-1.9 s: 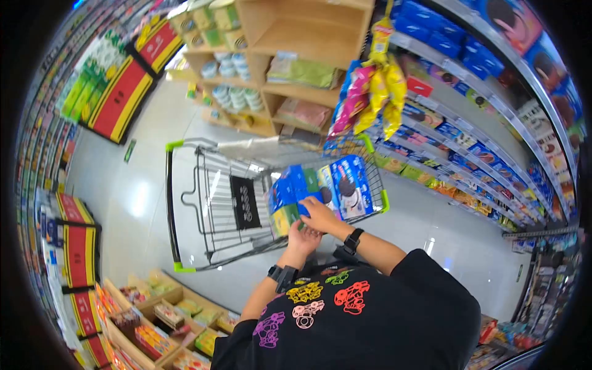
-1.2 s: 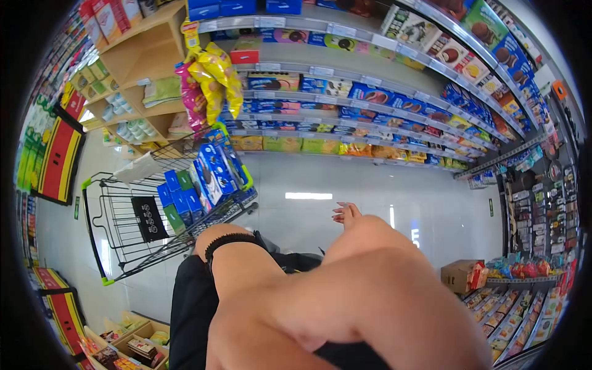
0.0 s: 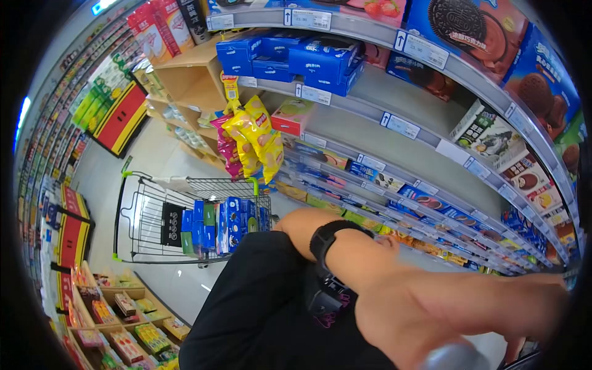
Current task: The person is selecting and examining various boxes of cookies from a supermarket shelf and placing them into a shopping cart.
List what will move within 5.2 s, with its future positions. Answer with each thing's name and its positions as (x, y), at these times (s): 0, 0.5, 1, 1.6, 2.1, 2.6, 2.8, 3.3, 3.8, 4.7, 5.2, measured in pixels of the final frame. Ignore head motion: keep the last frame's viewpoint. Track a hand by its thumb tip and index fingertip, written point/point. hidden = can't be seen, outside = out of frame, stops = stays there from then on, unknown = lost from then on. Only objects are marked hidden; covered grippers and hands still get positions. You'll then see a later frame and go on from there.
blue original Oreo box: (323, 57) (323, 57) (323, 57) (323, 57) (323, 57) (323, 57) (323, 57) (323, 57) (325, 63) (315, 170) (300, 284)
left hand: outside/(527, 349) (547, 251)/(575, 231) (550, 226)/(576, 210) unknown
right hand: (382, 239)/(379, 237) (395, 228)/(391, 228) (395, 224)/(392, 225) (396, 227)/(393, 227) (389, 228)/(387, 228) (371, 230)/(369, 228) (359, 227)/(358, 223) (344, 177)/(343, 174) (333, 89)/(346, 52) (328, 222)/(351, 199) (308, 317)/(306, 301)

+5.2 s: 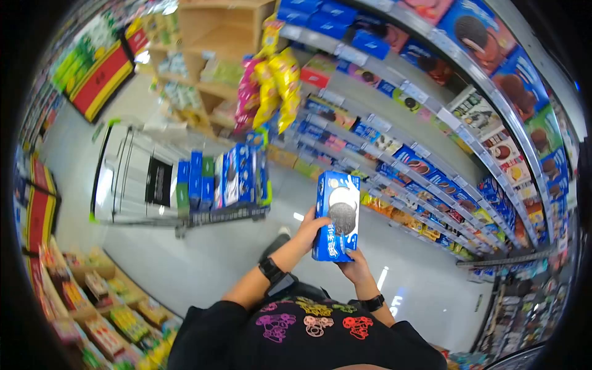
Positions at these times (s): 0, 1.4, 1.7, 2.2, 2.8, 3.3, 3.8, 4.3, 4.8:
blue original Oreo box: (337, 216) (170, 181) (168, 186) (171, 185) (171, 185) (171, 185) (171, 185) (171, 185) hidden
blue original Oreo box: (371, 43) (371, 43) (371, 43) (371, 43) (375, 38) (383, 62) (336, 79) (210, 125) (159, 152)
left hand: (328, 220)/(326, 207) (165, 203)/(165, 197) (166, 187)/(175, 191) (242, 139)/(235, 132) (339, 66)/(341, 66) (349, 54)/(373, 64) (310, 69)/(334, 75) (210, 130)/(196, 135) (170, 162)/(164, 158)
right hand: (350, 249)/(339, 237) (158, 183)/(168, 180) (164, 180)/(173, 173) (288, 113)/(297, 101) (379, 54)/(388, 37) (380, 88)/(382, 81) (338, 120)/(345, 108) (235, 147)/(237, 119) (172, 154)/(178, 147)

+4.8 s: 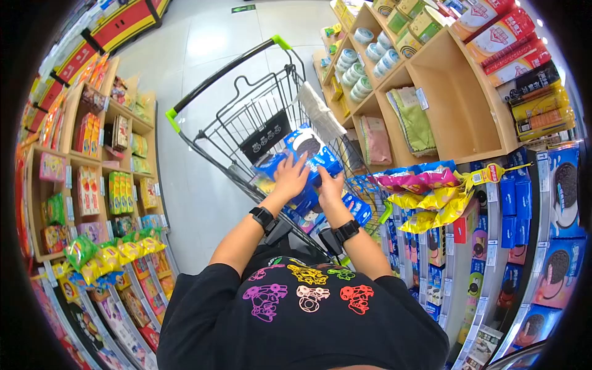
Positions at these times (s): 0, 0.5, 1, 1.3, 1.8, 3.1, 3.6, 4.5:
blue original Oreo box: (310, 154) (296, 157) (295, 166) (316, 175) (372, 233) hidden hidden hidden
blue and pink strawberry Oreo box: (509, 231) (509, 231) (509, 231) (509, 231) (509, 231) (512, 251) (494, 289) (400, 228)
left hand: (308, 170)/(304, 155) (286, 165)/(284, 159) (283, 175)/(277, 167) (299, 181)/(290, 169) (434, 234)/(438, 227) (505, 255)/(506, 262) (501, 282)/(501, 292) (404, 237)/(401, 214)
right hand: (319, 167)/(327, 163) (294, 159)/(317, 156) (296, 164)/(303, 162) (317, 193)/(322, 184) (487, 270)/(498, 270) (502, 298)/(518, 295) (473, 330)/(485, 329) (400, 265)/(399, 250)

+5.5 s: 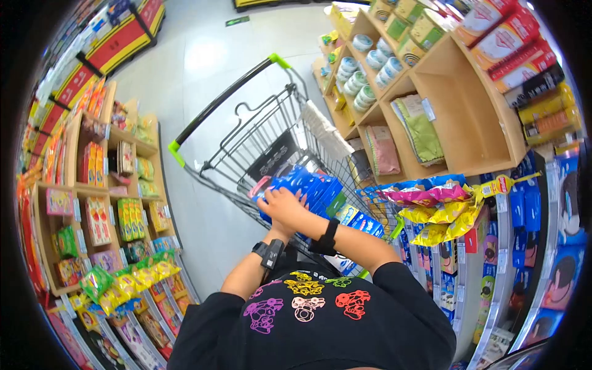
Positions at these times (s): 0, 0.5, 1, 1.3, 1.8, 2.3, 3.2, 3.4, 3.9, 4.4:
blue and pink strawberry Oreo box: (276, 195) (328, 195) hidden hidden hidden hidden hidden hidden hidden hidden
blue and brown chocolate Oreo box: (528, 251) (528, 251) (528, 251) (527, 259) (525, 274) (512, 287) (474, 283) (449, 256) (325, 205) (291, 181)
left hand: (273, 196)/(287, 192) (332, 194)/(347, 193) (473, 256)/(475, 259) (491, 266)/(492, 268) (509, 263)/(509, 266) (507, 292)/(506, 286) (466, 295)/(479, 271) (446, 269)/(453, 239) (315, 204)/(309, 196) (295, 192)/(287, 187)
right hand: (268, 207)/(265, 202) (321, 205)/(319, 190) (514, 267)/(529, 283) (518, 262)/(532, 274) (515, 283)/(529, 288) (491, 306)/(503, 317) (457, 290)/(458, 282) (436, 268)/(436, 257) (345, 217)/(343, 195) (308, 185)/(310, 176)

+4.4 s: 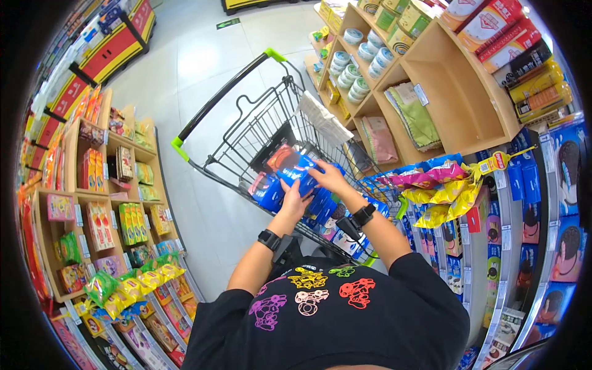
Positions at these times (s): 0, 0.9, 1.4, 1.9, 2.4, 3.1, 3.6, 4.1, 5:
blue and pink strawberry Oreo box: (532, 181) (532, 181) (528, 181) (532, 221) (490, 251) (339, 184) (271, 191) (277, 186) (278, 168)
left hand: (297, 180)/(288, 176) (473, 187)/(473, 182) (533, 197)/(528, 179) (528, 232)/(534, 239) (500, 253)/(498, 252) (355, 201)/(314, 174) (269, 189)/(264, 177) (281, 191)/(257, 185) (364, 196)/(364, 195)
right hand: (309, 171)/(311, 163) (526, 225)/(545, 227) (529, 212)/(546, 206) (525, 262)/(540, 259) (466, 284)/(482, 289) (363, 216)/(366, 195) (284, 184)/(282, 174) (305, 195)/(302, 189) (483, 218)/(474, 209)

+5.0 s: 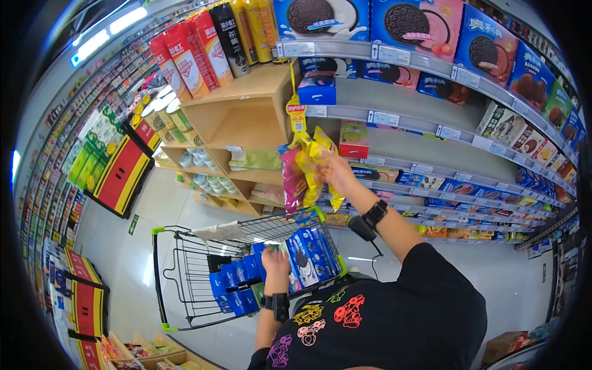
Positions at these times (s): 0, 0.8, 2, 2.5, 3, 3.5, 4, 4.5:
blue and pink strawberry Oreo box: (317, 90) (324, 88) (321, 171) (303, 212) (274, 228) (263, 239) (261, 258) (275, 265)
left hand: (267, 247)/(272, 244) (301, 121)/(305, 128) (344, 175)/(297, 160) (312, 214)/(279, 205) (256, 230)/(259, 220) (249, 255)/(265, 244) (259, 263)/(265, 260) (272, 270)/(265, 273)
right hand: (325, 154)/(318, 158) (331, 83)/(323, 94) (356, 204)/(353, 175) (343, 203)/(324, 215) (302, 225)/(294, 231) (278, 251)/(281, 233) (268, 281)/(255, 262) (280, 273)/(285, 264)

